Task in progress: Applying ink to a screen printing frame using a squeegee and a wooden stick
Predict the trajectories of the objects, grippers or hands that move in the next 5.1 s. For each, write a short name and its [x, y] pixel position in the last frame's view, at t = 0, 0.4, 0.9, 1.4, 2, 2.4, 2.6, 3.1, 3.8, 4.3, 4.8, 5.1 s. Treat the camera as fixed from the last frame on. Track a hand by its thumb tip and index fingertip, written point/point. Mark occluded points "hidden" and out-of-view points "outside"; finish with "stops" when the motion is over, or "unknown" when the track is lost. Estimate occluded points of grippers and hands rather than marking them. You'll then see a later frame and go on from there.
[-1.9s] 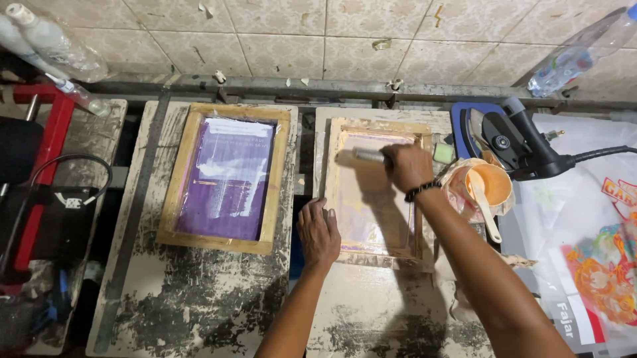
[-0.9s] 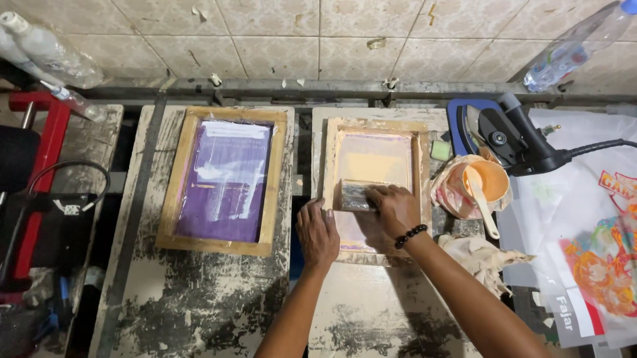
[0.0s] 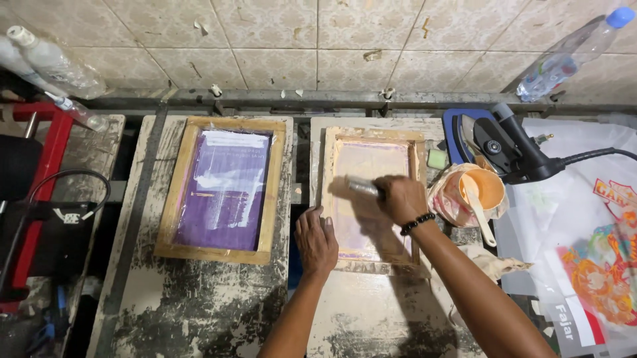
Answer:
small grey squeegee: [365, 188] [361, 204] [357, 194] [361, 174] [364, 156] [360, 223] [365, 175] [367, 167] [369, 188] [369, 177] [359, 212] [366, 187]
right hand: [384, 195]/[379, 193] [381, 211]/[374, 203] [374, 201]/[369, 197] [375, 181]/[372, 176] [380, 162]/[376, 155] [379, 231]/[379, 225] [381, 182]/[376, 177] [385, 176]/[383, 175] [384, 197]/[379, 191] [387, 185]/[383, 181] [373, 220]/[371, 214] [382, 198]/[380, 192]

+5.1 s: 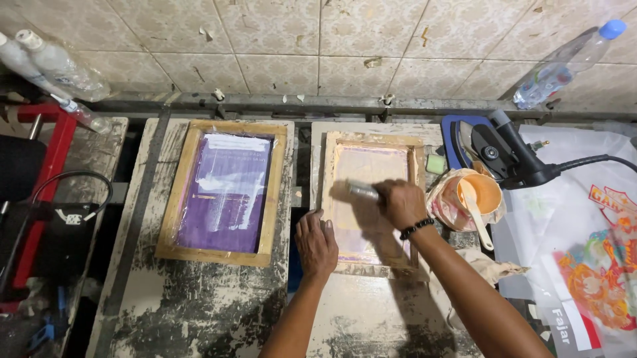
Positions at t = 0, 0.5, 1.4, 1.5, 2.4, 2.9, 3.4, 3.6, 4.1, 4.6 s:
small grey squeegee: [365, 191] [365, 183] [360, 177] [359, 194] [364, 221] [363, 213] [361, 192] [357, 229] [359, 212] [362, 154]
right hand: [381, 202]/[379, 196] [381, 195]/[378, 187] [374, 186]/[370, 180] [370, 204]/[366, 197] [378, 230]/[377, 225] [377, 222]/[375, 214] [375, 201]/[373, 196] [374, 238]/[371, 230] [372, 222]/[367, 212] [378, 161]/[377, 158]

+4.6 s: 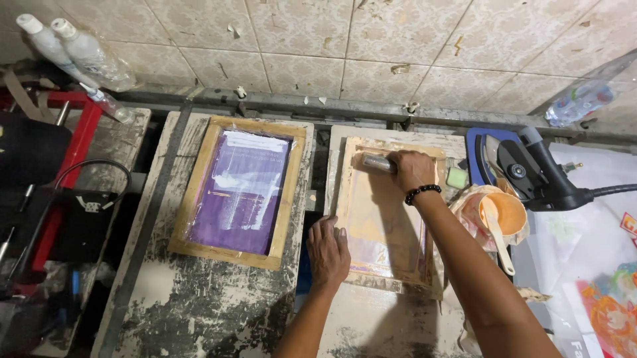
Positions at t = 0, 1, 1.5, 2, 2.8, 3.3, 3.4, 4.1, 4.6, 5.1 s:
small grey squeegee: [380, 162] [374, 216] [374, 187] [379, 193] [376, 189] [377, 187] [375, 191] [372, 201] [380, 182] [381, 173]
right hand: [396, 170]/[395, 167] [389, 223]/[384, 220] [390, 193]/[389, 193] [391, 204]/[389, 200] [390, 186]/[385, 186] [388, 191]/[386, 180] [384, 204]/[384, 186] [385, 198]/[383, 197] [392, 187]/[387, 176] [398, 171]/[391, 171]

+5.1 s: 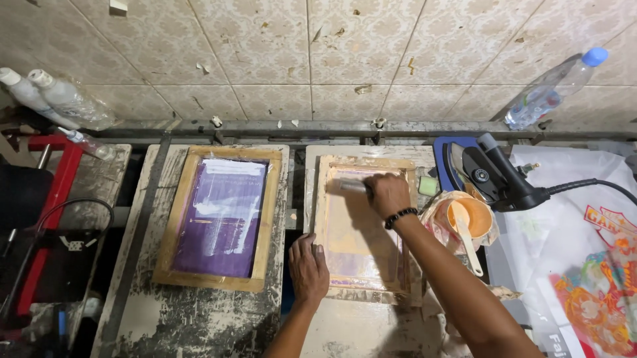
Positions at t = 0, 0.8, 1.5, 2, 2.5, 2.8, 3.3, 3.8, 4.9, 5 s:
small grey squeegee: [357, 186] [353, 195] [353, 211] [356, 201] [358, 182] [352, 229] [356, 202] [355, 180] [356, 203] [356, 183]
right hand: [372, 183]/[366, 183] [364, 198]/[361, 193] [362, 207]/[367, 216] [371, 207]/[362, 199] [378, 182]/[372, 187] [361, 230]/[363, 227] [368, 209]/[364, 198] [372, 180]/[369, 185] [379, 200]/[366, 200] [374, 182]/[370, 189]

